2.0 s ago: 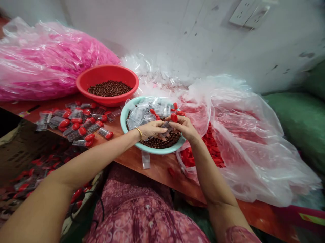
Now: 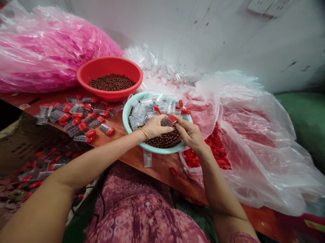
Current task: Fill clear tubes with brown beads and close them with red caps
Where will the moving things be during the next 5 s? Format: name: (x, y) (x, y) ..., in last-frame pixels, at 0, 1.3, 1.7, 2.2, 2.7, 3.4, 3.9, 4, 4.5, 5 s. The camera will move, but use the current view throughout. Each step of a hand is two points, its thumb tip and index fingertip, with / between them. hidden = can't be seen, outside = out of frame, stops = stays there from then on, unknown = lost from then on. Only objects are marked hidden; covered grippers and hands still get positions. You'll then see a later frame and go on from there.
clear plastic tube: (167, 122) (171, 128) (65, 92) hidden hidden hidden hidden hidden hidden hidden
red cap: (173, 119) (178, 125) (61, 79) hidden hidden hidden hidden hidden hidden hidden
clear plastic tube: hidden hidden hidden hidden hidden (161, 138) (163, 136) (164, 137) (167, 126) (175, 123)
red cap: hidden hidden hidden hidden hidden (186, 114) (186, 115) (186, 115) (183, 118) (180, 116)
left hand: (173, 129)/(171, 124) (176, 133)/(172, 129) (93, 91)/(78, 85) unknown
right hand: (176, 126)/(170, 115) (195, 104)/(168, 106) (170, 126)/(168, 123) (164, 127)/(162, 122) (168, 126)/(166, 126) (182, 117)/(184, 115) (181, 117)/(184, 116) (182, 117)/(184, 116) (187, 114)/(191, 114) (183, 118)/(187, 118)

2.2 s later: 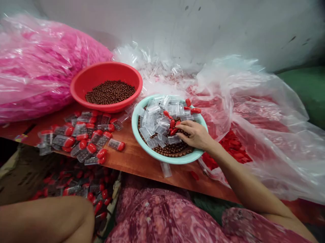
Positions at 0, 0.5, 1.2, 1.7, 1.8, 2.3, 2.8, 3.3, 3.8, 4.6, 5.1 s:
clear plastic tube: hidden hidden (176, 145) (177, 142) (178, 143) (178, 129) (191, 129) (180, 130) (181, 130) (176, 129) (176, 129)
red cap: hidden hidden (200, 116) (200, 117) (200, 117) (198, 121) (195, 121) (186, 123) (190, 122) (192, 120) (195, 120)
right hand: (177, 133)/(174, 127) (180, 130)/(177, 130) (196, 120)/(197, 118) (195, 121)/(197, 119) (196, 121)/(197, 119) (202, 117)/(205, 116) (199, 122)/(202, 121) (188, 127)/(186, 125) (188, 127)/(185, 122) (191, 126)/(187, 125) (194, 125)/(188, 124)

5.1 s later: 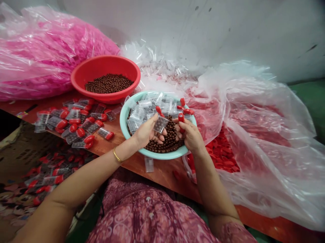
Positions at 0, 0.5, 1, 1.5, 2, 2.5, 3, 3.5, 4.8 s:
clear plastic tube: (160, 124) (162, 125) (161, 126) (156, 123) (158, 122) (162, 125) (162, 128) (162, 127) (164, 131)
red cap: (181, 118) (181, 118) (182, 121) (172, 122) (170, 132) (174, 110) (176, 119) (172, 117) (169, 127)
left hand: (158, 112)/(167, 125) (160, 113)/(171, 124) (159, 115)/(172, 124) (153, 110)/(167, 121) (154, 110)/(171, 119) (158, 113)/(172, 125) (161, 118)/(166, 128) (159, 120)/(169, 127) (168, 138)/(166, 137)
right hand: (178, 123)/(174, 121) (178, 123)/(174, 121) (183, 120)/(177, 124) (168, 125)/(170, 125) (170, 133)/(170, 135) (166, 116)/(169, 119) (167, 125)/(165, 126) (173, 115)/(165, 118) (170, 132)/(164, 120)

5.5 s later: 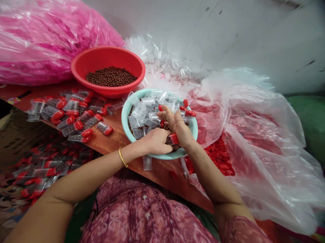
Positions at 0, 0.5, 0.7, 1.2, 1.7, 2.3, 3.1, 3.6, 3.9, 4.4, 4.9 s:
clear plastic tube: (169, 140) (166, 134) (111, 114) hidden hidden hidden hidden hidden hidden hidden hidden
red cap: (174, 138) (172, 130) (114, 107) hidden hidden hidden hidden hidden hidden hidden hidden
clear plastic tube: hidden hidden hidden (154, 120) (161, 124) (163, 126) (166, 133) (175, 124) (176, 123) (163, 130) (164, 128)
red cap: hidden hidden hidden (166, 116) (179, 123) (179, 121) (186, 120) (194, 119) (192, 118) (170, 122) (171, 121)
left hand: (171, 147)/(169, 146) (169, 140)/(170, 139) (122, 117)/(121, 111) (148, 125)/(148, 123) (155, 125)/(154, 122) (157, 129)/(149, 134) (165, 138)/(160, 139) (176, 128)/(174, 127) (175, 130)/(177, 123) (166, 133)/(167, 132) (166, 136)/(165, 132)
right hand: (176, 108)/(158, 106) (207, 108)/(175, 106) (184, 122)/(182, 121) (166, 119)/(165, 118) (170, 124)/(167, 122) (172, 125)/(170, 126) (186, 110)/(184, 104) (197, 104)/(192, 105) (196, 105)/(192, 106) (173, 125)/(173, 123) (175, 127)/(171, 120)

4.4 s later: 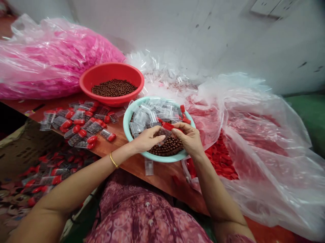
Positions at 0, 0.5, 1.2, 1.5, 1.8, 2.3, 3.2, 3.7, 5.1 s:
clear plastic tube: (162, 134) (163, 132) (162, 128) (153, 125) (150, 123) (155, 126) (158, 128) (160, 134) (139, 127)
red cap: (168, 126) (169, 126) (171, 122) (174, 136) (171, 137) (174, 114) (167, 121) (166, 130) (141, 121)
left hand: (165, 137)/(166, 136) (165, 140)/(164, 135) (164, 136)/(164, 133) (153, 130)/(156, 125) (149, 125)/(153, 124) (153, 130)/(161, 125) (162, 137)/(162, 131) (166, 141)/(163, 138) (147, 129)/(145, 125)
right hand: (171, 129)/(171, 127) (173, 131)/(169, 124) (175, 127)/(170, 122) (175, 136)/(175, 134) (174, 137)/(174, 138) (158, 116)/(159, 118) (166, 126)/(160, 120) (172, 136)/(163, 124) (171, 116)/(162, 118)

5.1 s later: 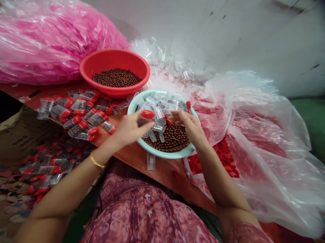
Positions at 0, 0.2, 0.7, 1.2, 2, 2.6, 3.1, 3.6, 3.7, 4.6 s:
clear plastic tube: hidden hidden hidden (161, 131) (166, 131) (172, 124) (166, 122) (167, 128) stops
red cap: hidden hidden (169, 121) (177, 117) (184, 115) (182, 116) (180, 113) (173, 109) (165, 112) (164, 118)
left hand: (154, 123)/(151, 119) (110, 107)/(104, 101) (162, 135)/(162, 138) (163, 137)/(156, 132) (167, 138)/(168, 137) (176, 130)/(173, 124) (173, 131)/(169, 125) (172, 136)/(170, 132) (173, 136)/(171, 132) (173, 135)/(166, 136)
right hand: (180, 111)/(168, 112) (174, 129)/(171, 129) (169, 125)/(170, 122) (180, 119)/(173, 114) (187, 117)/(181, 114) (183, 113)/(182, 116) (180, 117)/(177, 117) (174, 114)/(171, 119) (167, 117)/(166, 122) (179, 124)/(163, 113)

